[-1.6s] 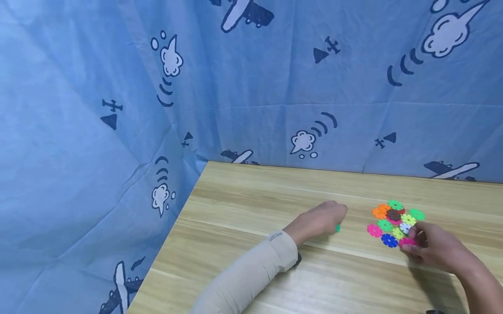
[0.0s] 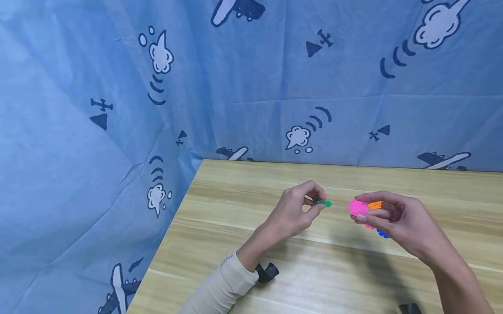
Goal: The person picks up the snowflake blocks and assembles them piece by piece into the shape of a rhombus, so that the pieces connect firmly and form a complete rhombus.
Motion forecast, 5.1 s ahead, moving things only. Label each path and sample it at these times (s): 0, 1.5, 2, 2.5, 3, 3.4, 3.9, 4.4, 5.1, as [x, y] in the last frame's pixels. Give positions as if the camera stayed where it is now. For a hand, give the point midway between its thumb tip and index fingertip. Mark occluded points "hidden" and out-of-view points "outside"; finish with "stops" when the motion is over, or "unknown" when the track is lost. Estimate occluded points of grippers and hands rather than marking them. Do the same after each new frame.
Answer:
dark green snowflake block: [325, 203] [329, 213] [329, 214] [327, 211] [323, 215] [323, 214] [322, 216] [325, 214] [327, 208]
pink snowflake block: [358, 208] [343, 216] [342, 217] [340, 212] [335, 210] stops
blue snowflake block: [383, 233] [383, 233] [383, 233] [383, 233] [383, 233] [384, 232] [385, 238] [379, 231] [372, 219]
left hand: [333, 203] [341, 213] [340, 214] [342, 209] [337, 209] [339, 210] [337, 214] [338, 212] [341, 212]
right hand: [366, 210] [350, 218] [348, 219] [366, 211] [391, 220] [392, 230] [393, 240] [388, 232] [381, 219]

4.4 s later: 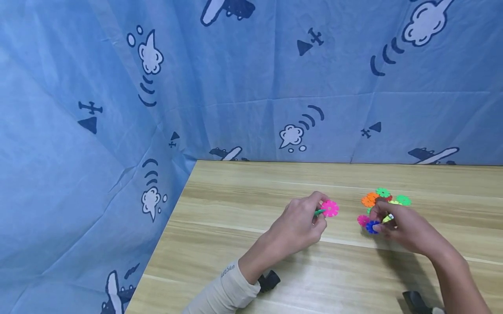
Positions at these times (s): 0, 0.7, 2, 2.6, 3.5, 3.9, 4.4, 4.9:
pink snowflake block: [330, 208] [329, 208] [330, 208] [332, 210] [332, 211] [333, 212] [321, 203] [321, 201]
blue snowflake block: [373, 227] [366, 215] [354, 207] [346, 208] [346, 209] [345, 209] [335, 199] [334, 195]
left hand: [333, 210] [335, 209] [343, 208] [345, 212] [347, 214] [347, 214] [337, 203] [342, 198]
right hand: [382, 227] [374, 215] [364, 210] [358, 212] [356, 211] [355, 212] [362, 208] [365, 222]

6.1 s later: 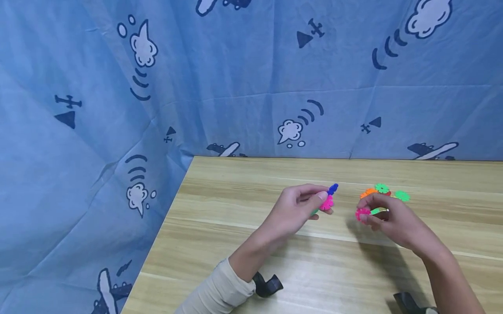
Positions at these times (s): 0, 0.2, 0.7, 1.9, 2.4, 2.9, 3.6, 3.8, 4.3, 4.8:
dark green snowflake block: [314, 213] [316, 210] [316, 211] hidden [313, 206] [314, 206] [311, 204] [309, 205] [308, 203] [316, 209]
blue snowflake block: [332, 189] [331, 187] [332, 188] [343, 204] [344, 204] [345, 203] [340, 207] [338, 207] [336, 205] [342, 201]
pink snowflake block: [363, 214] [362, 209] [364, 203] [363, 201] [360, 203] [362, 199] [356, 202] [354, 203] [351, 198] [359, 192]
left hand: [339, 193] [338, 190] [339, 193] [348, 205] [348, 204] [351, 202] [348, 206] [346, 206] [345, 204] [353, 208]
right hand: [366, 216] [366, 210] [367, 204] [370, 203] [367, 203] [366, 203] [358, 207] [356, 207] [354, 204] [361, 192]

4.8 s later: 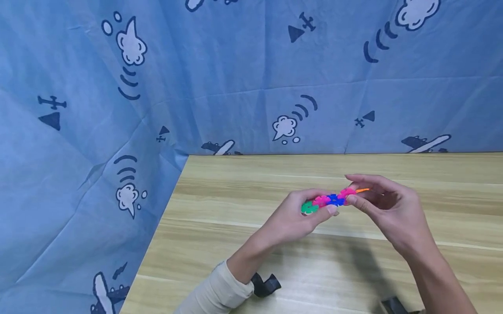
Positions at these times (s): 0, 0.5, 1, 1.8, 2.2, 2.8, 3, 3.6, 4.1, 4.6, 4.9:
dark green snowflake block: [309, 208] [310, 212] [311, 216] [304, 212] [316, 221] [339, 233] [342, 234] [341, 228] [342, 232] [347, 238] [346, 239]
pink snowflake block: [321, 201] [319, 199] [322, 206] [313, 201] [321, 208] [332, 217] [334, 218] [332, 214] [333, 217] [338, 223] [338, 224]
blue snowflake block: [335, 200] [330, 193] [327, 191] [317, 189] [323, 198] [326, 204] [328, 206] [325, 203] [328, 204] [331, 210] [332, 210]
pink snowflake block: [347, 194] [340, 184] [332, 182] [323, 178] [327, 185] [319, 191] [320, 192] [318, 189] [321, 191] [324, 195] [325, 197]
light green snowflake block: hidden [367, 207] [364, 206] [362, 213] [354, 217] [356, 217] [354, 212] [351, 203] [348, 199] [344, 203] [345, 206]
left hand: [346, 207] [343, 204] [342, 193] [335, 183] [337, 189] [337, 191] [337, 191] [333, 185] [335, 188] [342, 193] [345, 195]
right hand: [355, 190] [358, 186] [369, 210] [375, 216] [363, 217] [365, 220] [362, 214] [360, 207] [360, 205] [356, 208] [359, 211]

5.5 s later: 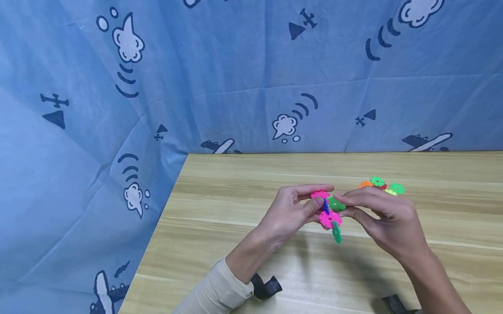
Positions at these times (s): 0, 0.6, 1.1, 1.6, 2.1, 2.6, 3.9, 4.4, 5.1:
dark green snowflake block: [336, 232] [343, 232] [344, 231] [346, 231] [347, 234] [349, 234] [352, 227] stops
pink snowflake block: [330, 219] [334, 218] [334, 217] [335, 217] [337, 219] [339, 220] [339, 215] [340, 214] [342, 218]
white snowflake block: [389, 201] [389, 201] [389, 201] [389, 201] [389, 209] [393, 208] [368, 196] [362, 199] [353, 204]
right hand: [348, 207] [347, 204] [366, 198] [380, 198] [391, 208] [394, 210] [373, 198] [367, 201] [358, 207]

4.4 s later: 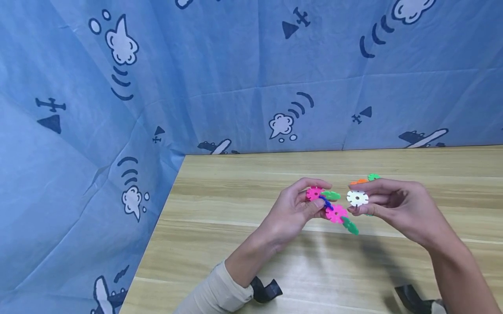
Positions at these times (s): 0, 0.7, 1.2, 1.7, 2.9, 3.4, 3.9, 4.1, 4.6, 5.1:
blue snowflake block: [326, 202] [328, 205] [327, 203] [325, 204] [322, 214] stops
pink snowflake block: [314, 194] [316, 198] [315, 197] [314, 194] [303, 201] stops
white snowflake block: [358, 198] [349, 203] [347, 201] [341, 197] [333, 198] [332, 198] [333, 199] [333, 200] stops
dark green snowflake block: [372, 211] [372, 211] [372, 211] [372, 211] [371, 214] [377, 203] [373, 196] [372, 194] [367, 192] [362, 196]
right hand: [363, 200] [354, 206] [353, 202] [364, 198] [376, 216] [381, 207] [378, 198] [378, 194] [375, 194] [371, 198]

